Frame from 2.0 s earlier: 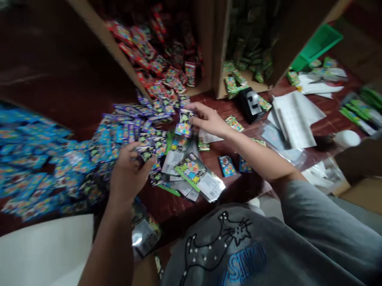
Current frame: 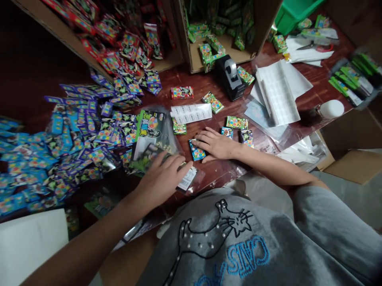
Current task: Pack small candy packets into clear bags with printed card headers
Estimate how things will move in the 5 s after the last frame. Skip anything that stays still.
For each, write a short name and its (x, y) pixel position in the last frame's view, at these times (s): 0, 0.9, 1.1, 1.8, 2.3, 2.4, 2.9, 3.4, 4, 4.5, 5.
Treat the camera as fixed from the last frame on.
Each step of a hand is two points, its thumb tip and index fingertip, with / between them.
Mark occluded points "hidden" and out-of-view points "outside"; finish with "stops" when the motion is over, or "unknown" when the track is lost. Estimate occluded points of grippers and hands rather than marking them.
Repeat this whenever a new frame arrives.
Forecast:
clear bag with printed card: (176, 172) (170, 185) (170, 185) (170, 185) (172, 189) (175, 190) (176, 202) (171, 207) (172, 207) (176, 200) (175, 202)
blue candy packet: (197, 149) hidden hidden (189, 165) (189, 165) (189, 165) (189, 165) (189, 165) (189, 182) (193, 188) hidden
purple candy packet: (206, 153) (197, 160) (198, 157) (199, 156) (200, 156) (200, 156) (200, 156) (200, 156) (200, 168) (203, 178) (198, 184)
red candy packet: (182, 92) (201, 111) (211, 149) (216, 154) (213, 151) stops
green candy packet: (237, 122) (237, 122) (237, 122) (235, 116) (235, 157) (237, 160) (235, 159) (231, 156) (227, 157) stops
left hand: (179, 178)/(191, 164) (198, 168)/(201, 152) (204, 166)/(199, 133) (217, 163)/(217, 137) (168, 198)/(185, 174) (167, 199)/(186, 181) (174, 206)/(183, 187) (178, 212)/(171, 188) (185, 209)/(168, 189) (186, 206)/(175, 184) (185, 206)/(174, 184)
right hand: (200, 163)/(191, 142) (194, 111)/(192, 107) (209, 147)/(204, 132) (237, 125)/(226, 112) (232, 168)/(235, 146) (237, 173)/(232, 150) (233, 159)/(243, 145) (224, 169)/(229, 146) (198, 194)/(184, 172) (210, 191)/(190, 171) (207, 196)/(186, 178)

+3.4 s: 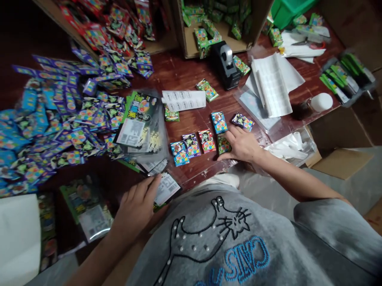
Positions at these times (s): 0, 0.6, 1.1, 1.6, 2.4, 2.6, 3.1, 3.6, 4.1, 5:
clear bag with printed card: (158, 193) (159, 194) (164, 187) (162, 187) (164, 177) (165, 180) (167, 180) (179, 173) (182, 171) (179, 146)
blue candy packet: (180, 153) (179, 168) (182, 174) hidden hidden hidden hidden hidden hidden hidden
purple candy packet: (192, 145) (191, 156) (194, 166) (188, 172) (188, 167) hidden hidden hidden hidden hidden
red candy packet: (207, 141) (207, 141) (207, 141) (207, 141) (207, 141) (206, 142) (192, 165) (196, 165) hidden hidden
green candy packet: (224, 144) (219, 143) (219, 143) (219, 143) (219, 143) (219, 143) (219, 143) (223, 144) (206, 154) (179, 118)
left hand: (167, 200)/(160, 176) (174, 198)/(157, 177) (176, 195)/(164, 172) (174, 195)/(163, 171) (177, 185)/(162, 162) (176, 188)/(164, 165) (179, 188)/(168, 164) (184, 182)/(179, 160) (188, 179)/(180, 156) (180, 143)/(163, 125)
right hand: (216, 158)/(223, 136) (188, 182)/(174, 159) (200, 179)/(180, 158) (197, 183)/(175, 164) (190, 188)/(178, 147) (202, 165)/(191, 131) (198, 178)/(176, 161) (221, 160)/(217, 139) (211, 170)/(203, 149) (189, 133)/(182, 120)

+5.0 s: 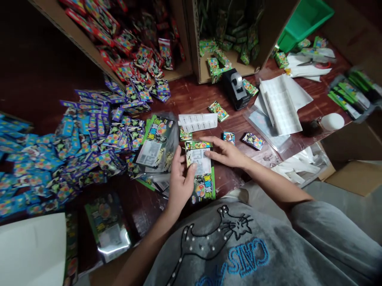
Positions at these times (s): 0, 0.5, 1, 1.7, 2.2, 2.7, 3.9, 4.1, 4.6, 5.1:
clear bag with printed card: (200, 173) (190, 175) (190, 172) (195, 168) (195, 163) (193, 161) (186, 180) (171, 160) (196, 180) (198, 185)
white sticker label strip: (198, 122) (198, 122) (198, 122) (198, 122) (195, 123) (191, 112) (195, 121) stops
left hand: (196, 165)/(181, 147) (181, 166)/(182, 161) (181, 162)/(181, 157) (189, 163)/(189, 162) (188, 153)/(188, 153) (188, 136)/(180, 119) (180, 166)/(170, 161) (149, 175)/(124, 163) (181, 168)/(169, 161) (185, 175)/(188, 170)
right hand: (205, 155)/(198, 143) (196, 162)/(188, 158) (199, 160)/(196, 154) (205, 157)/(203, 161) (198, 119)/(199, 120) (200, 126)/(196, 122) (202, 154)/(203, 120) (207, 161)/(219, 130) (201, 161)/(209, 131) (206, 167)/(209, 138)

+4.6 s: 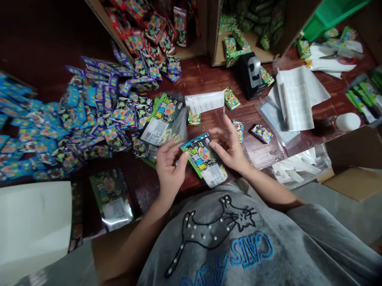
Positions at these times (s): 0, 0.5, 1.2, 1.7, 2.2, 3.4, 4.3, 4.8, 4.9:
clear bag with printed card: (205, 161) (206, 167) (212, 167) (214, 173) (165, 181) (89, 207) stops
clear bag with printed card: hidden hidden hidden hidden hidden (170, 153) (187, 151) (196, 153) (196, 153)
left hand: (188, 150)/(176, 142) (191, 158)/(194, 154) (199, 153)/(198, 152) (203, 159)/(202, 155) (152, 169)/(147, 159) (179, 139)/(176, 140) (184, 159)/(185, 155) (77, 112)/(66, 90) (87, 110)/(82, 88)
right hand: (209, 145)/(221, 114) (213, 152)/(218, 123) (212, 149)/(216, 118) (213, 158)/(216, 155) (174, 155)/(164, 143) (174, 136)/(175, 124) (193, 153)/(195, 154) (154, 122)/(159, 107) (144, 121)/(146, 100)

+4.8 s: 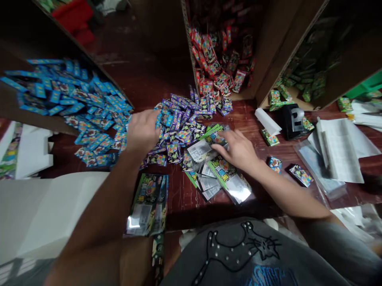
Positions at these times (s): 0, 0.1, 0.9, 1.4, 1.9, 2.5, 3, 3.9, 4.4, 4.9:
clear bag with printed card: (230, 176) (230, 176) (230, 176) (230, 176) (230, 176) (230, 176) (239, 188) (245, 196) (238, 194) (238, 194)
blue candy packet: hidden hidden (167, 119) (186, 178) (193, 179) (278, 196) (293, 189) hidden hidden hidden
purple candy packet: hidden hidden hidden hidden (197, 123) (296, 197) (305, 199) (274, 199) hidden hidden
purple candy packet: hidden hidden (185, 175) (180, 176) (176, 176) (186, 173) stops
green candy packet: (239, 143) (239, 143) (239, 143) (239, 143) (239, 143) (239, 143) (239, 143) (239, 143) (240, 145) (244, 132)
left hand: (162, 129)/(162, 114) (165, 128)/(168, 113) (172, 120)/(161, 112) (195, 200)/(193, 193) (202, 184)/(182, 160) (266, 210)/(277, 188) (250, 201)/(253, 177) (246, 211)/(251, 185) (241, 150)/(250, 137) (244, 128)/(244, 129)
right hand: (213, 147)/(217, 135) (203, 143)/(207, 128) (191, 147)/(197, 139) (188, 163)/(189, 143) (206, 111)/(198, 113) (289, 212)/(295, 181) (286, 203)/(300, 180) (271, 219)/(271, 185) (283, 101)/(285, 93) (234, 75)/(235, 69)

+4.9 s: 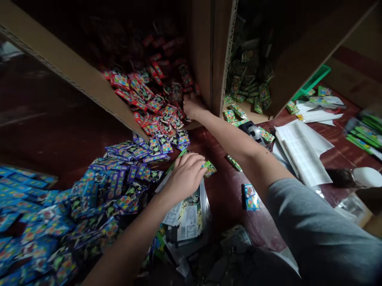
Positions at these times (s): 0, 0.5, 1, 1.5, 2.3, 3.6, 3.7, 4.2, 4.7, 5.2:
clear bag with printed card: (224, 246) (224, 246) (224, 246) (224, 246) (224, 246) (235, 256) (234, 255) (239, 250) (238, 247) (219, 254)
green candy packet: (209, 168) (218, 199) (226, 207) (220, 201) (233, 202) (266, 251) (265, 245) (261, 238) (237, 209) hidden
red candy packet: hidden (223, 172) (221, 204) (202, 219) (224, 212) (259, 254) (259, 252) hidden hidden hidden
left hand: (204, 168)/(207, 166) (219, 202)/(216, 182) (226, 225)/(203, 186) (189, 230)/(209, 207) (230, 222)/(218, 191) (239, 272)/(235, 237) (238, 273)/(234, 235) (242, 264)/(238, 231) unknown
right hand: (180, 108)/(179, 100) (223, 174)/(218, 161) (225, 217)/(208, 185) (230, 208)/(213, 195) (237, 218)/(223, 185) (264, 271)/(247, 235) (271, 272)/(255, 228) (272, 263)/(253, 224) (253, 232)/(242, 210) (228, 227)/(221, 216)

